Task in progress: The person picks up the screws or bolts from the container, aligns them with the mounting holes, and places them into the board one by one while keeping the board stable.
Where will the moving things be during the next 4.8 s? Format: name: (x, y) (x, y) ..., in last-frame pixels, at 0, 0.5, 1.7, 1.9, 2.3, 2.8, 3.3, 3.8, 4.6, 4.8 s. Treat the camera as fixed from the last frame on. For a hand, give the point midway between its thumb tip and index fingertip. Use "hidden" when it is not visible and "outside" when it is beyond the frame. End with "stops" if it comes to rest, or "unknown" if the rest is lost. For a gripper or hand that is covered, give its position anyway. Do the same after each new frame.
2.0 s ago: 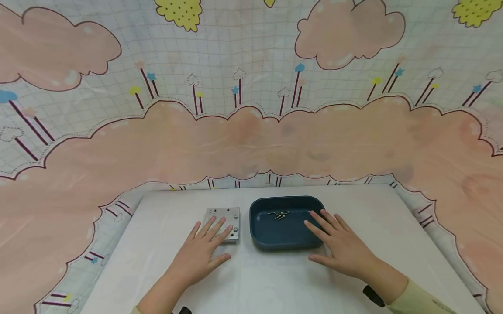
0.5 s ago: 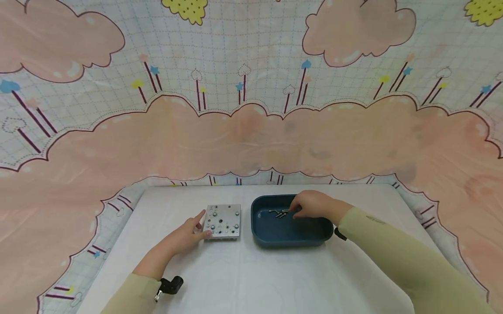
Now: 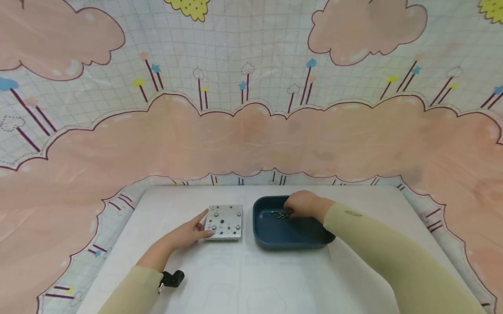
small silver screw: hidden hidden (284, 215) (283, 215) (280, 212) (268, 208) (249, 205) (230, 205) (217, 206) (216, 207)
right hand: (284, 216) (283, 217) (281, 218) (279, 216) (275, 214) (260, 205) (241, 203) (223, 203) (211, 204) (211, 204)

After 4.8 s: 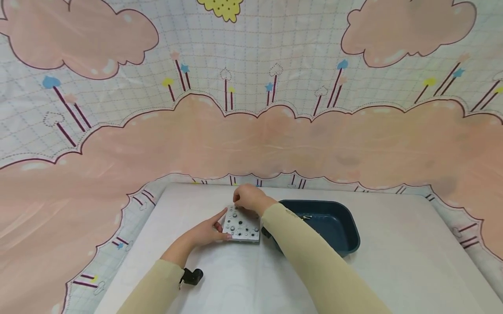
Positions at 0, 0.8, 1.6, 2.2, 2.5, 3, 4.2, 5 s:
large silver bolt: hidden hidden hidden hidden hidden hidden (302, 215) (293, 207)
right hand: (230, 205) (228, 206) (249, 198) (301, 211) (303, 214) (301, 217) (297, 215) (286, 208)

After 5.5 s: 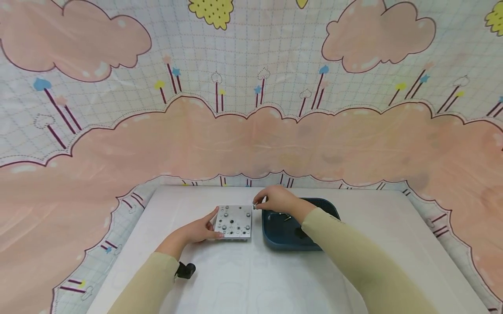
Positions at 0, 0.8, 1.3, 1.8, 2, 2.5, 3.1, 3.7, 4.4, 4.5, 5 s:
large silver bolt: (255, 207) (232, 217) stops
right hand: (249, 206) (226, 217) (226, 220) (227, 221) (226, 217) (241, 206) (281, 210) (279, 214) (276, 215) (275, 215) (271, 218)

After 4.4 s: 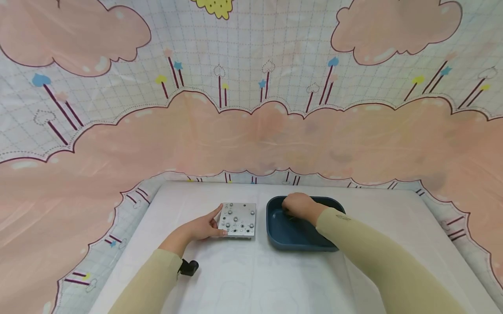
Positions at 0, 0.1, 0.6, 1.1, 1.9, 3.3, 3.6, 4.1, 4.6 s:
small silver screw: hidden hidden (280, 212) (279, 213) (278, 201) (244, 204) stops
right hand: (281, 213) (280, 214) (276, 217) (275, 216) (271, 203) (239, 202) (239, 204) (239, 207) (240, 200)

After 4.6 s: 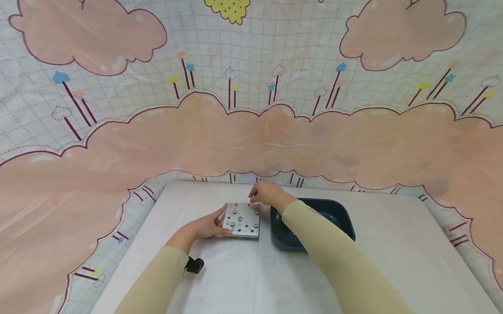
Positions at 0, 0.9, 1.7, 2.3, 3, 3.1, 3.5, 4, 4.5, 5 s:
right hand: (245, 201) (293, 210) (303, 217) (301, 220) (296, 219) stops

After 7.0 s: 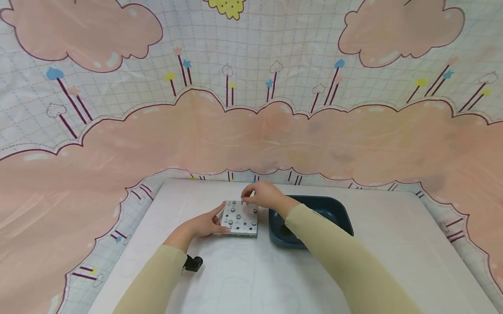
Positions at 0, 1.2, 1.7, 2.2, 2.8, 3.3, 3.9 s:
thin silver screw: (242, 202) (229, 202) stops
right hand: (237, 200) (224, 203) (226, 199) (237, 192) (283, 205) (293, 213) (293, 216)

